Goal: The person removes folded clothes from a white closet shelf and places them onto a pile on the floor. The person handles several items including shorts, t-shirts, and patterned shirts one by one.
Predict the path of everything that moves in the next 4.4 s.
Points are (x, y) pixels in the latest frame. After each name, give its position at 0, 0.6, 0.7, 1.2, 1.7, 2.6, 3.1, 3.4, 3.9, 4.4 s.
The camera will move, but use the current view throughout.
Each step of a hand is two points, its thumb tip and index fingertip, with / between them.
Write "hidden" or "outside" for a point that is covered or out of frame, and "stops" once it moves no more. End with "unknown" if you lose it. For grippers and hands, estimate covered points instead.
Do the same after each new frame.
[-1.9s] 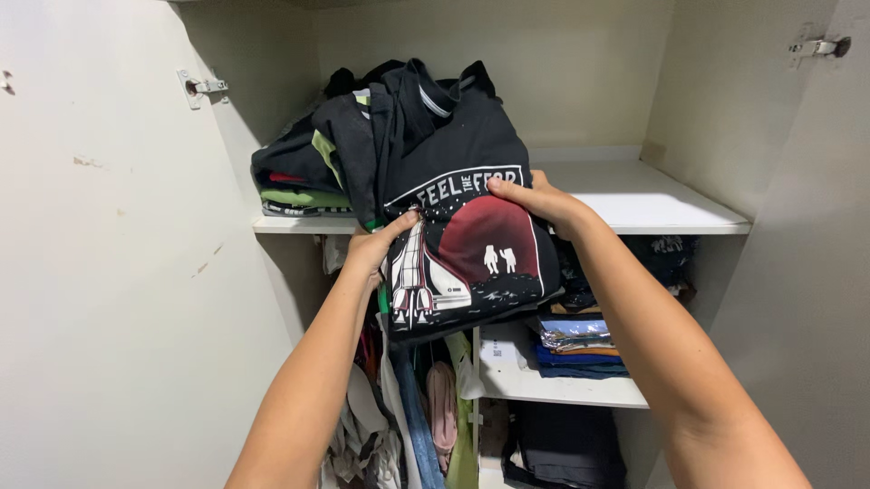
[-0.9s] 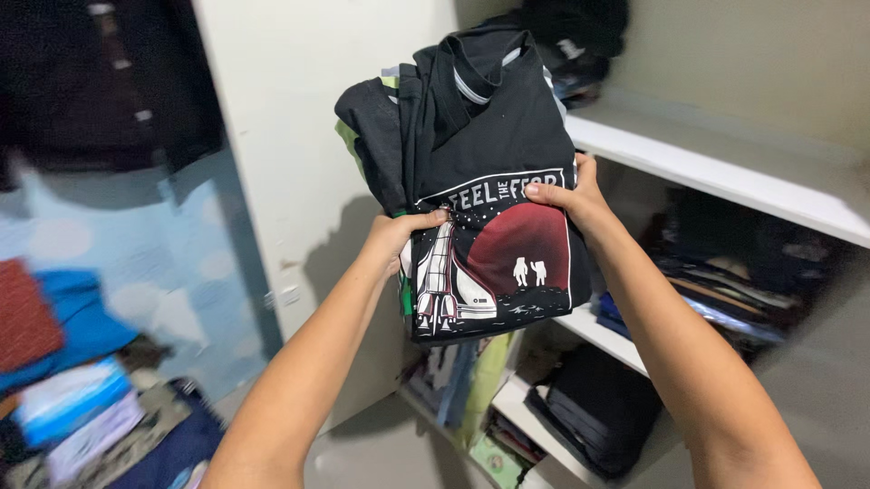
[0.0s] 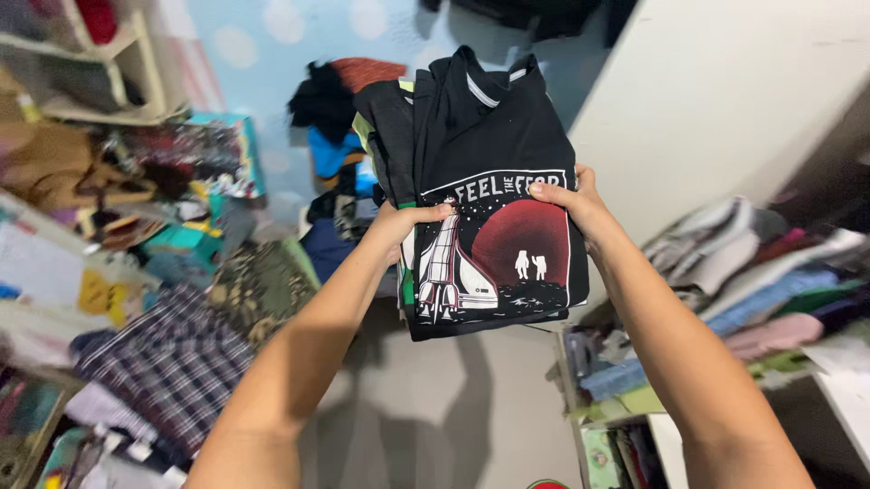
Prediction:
stack of folded shirts with black space-print T-shirt on top: (483, 194) (279, 239) (253, 253) (177, 295) (193, 350) (180, 340) (180, 342) (180, 342) (180, 342) hidden
left hand: (446, 212)/(442, 195) (259, 266)/(251, 249) (234, 278)/(232, 267) (169, 325)/(148, 320) (192, 375)/(151, 389) (199, 334)/(124, 339) (273, 277)/(215, 265) (323, 242)/(277, 226) (440, 222)/(400, 183) (586, 234)/(559, 188)
right hand: (537, 187)/(563, 169) (332, 224)/(356, 202) (304, 234)/(326, 209) (220, 271)/(236, 245) (210, 333)/(222, 295) (227, 299)/(240, 261) (273, 257)/(286, 222) (326, 235)/(330, 206) (448, 217)/(454, 180) (601, 228)/(613, 191)

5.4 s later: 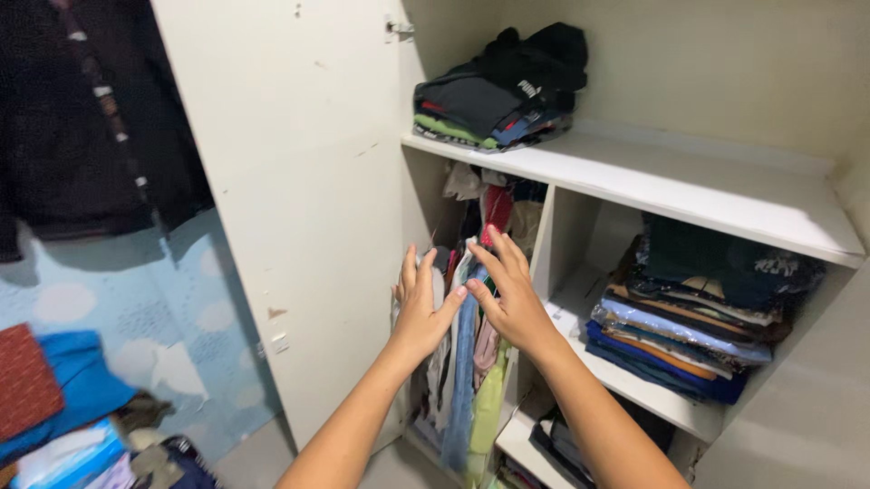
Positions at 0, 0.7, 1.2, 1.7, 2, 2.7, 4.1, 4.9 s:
stack of folded clothes with black Puma polo on top: (503, 84) (503, 84) (503, 84) (503, 84) (503, 84) (504, 77) (519, 120) (531, 134)
left hand: (462, 291)/(431, 251) (482, 184)/(457, 154) (486, 163)/(466, 134) (490, 168)/(466, 133) (489, 170)/(468, 133) (487, 171)/(467, 140) (497, 132)/(459, 124) (494, 135)/(473, 132)
right hand: (469, 283)/(471, 246) (483, 179)/(484, 151) (477, 133)/(479, 99) (486, 132)/(472, 86) (496, 120)/(480, 77) (515, 112)/(503, 89) (521, 204)/(527, 160) (558, 128)/(608, 137)

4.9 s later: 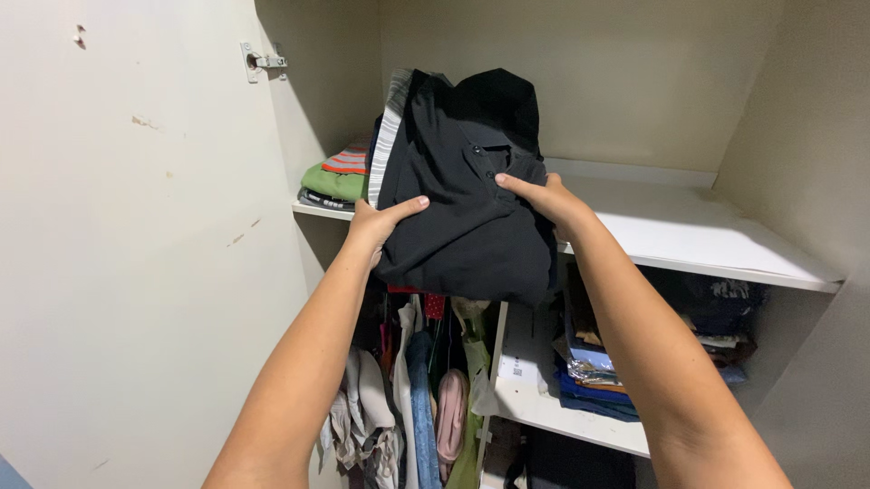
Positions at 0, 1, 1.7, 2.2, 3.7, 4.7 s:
stack of folded clothes with black Puma polo on top: (462, 190) (458, 244) (425, 363) outside hidden hidden
left hand: (424, 202)/(388, 195) (418, 246)/(407, 227) (380, 393)/(355, 343) outside unknown
right hand: (500, 182)/(546, 182) (497, 229)/(544, 190) (469, 349)/(495, 265) outside/(355, 391) unknown

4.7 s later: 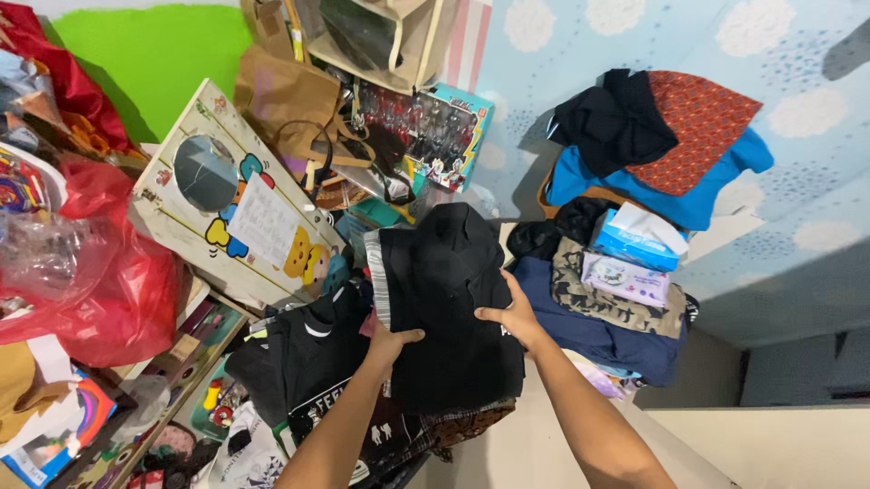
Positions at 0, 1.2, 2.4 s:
stack of folded clothes with black Puma polo on top: (446, 312) (440, 305) (441, 333)
left hand: (423, 334)/(405, 310) (427, 379)/(420, 347) (538, 380)/(526, 325)
right hand: (478, 315)/(496, 271) (465, 360)/(471, 342) (557, 373)/(563, 338)

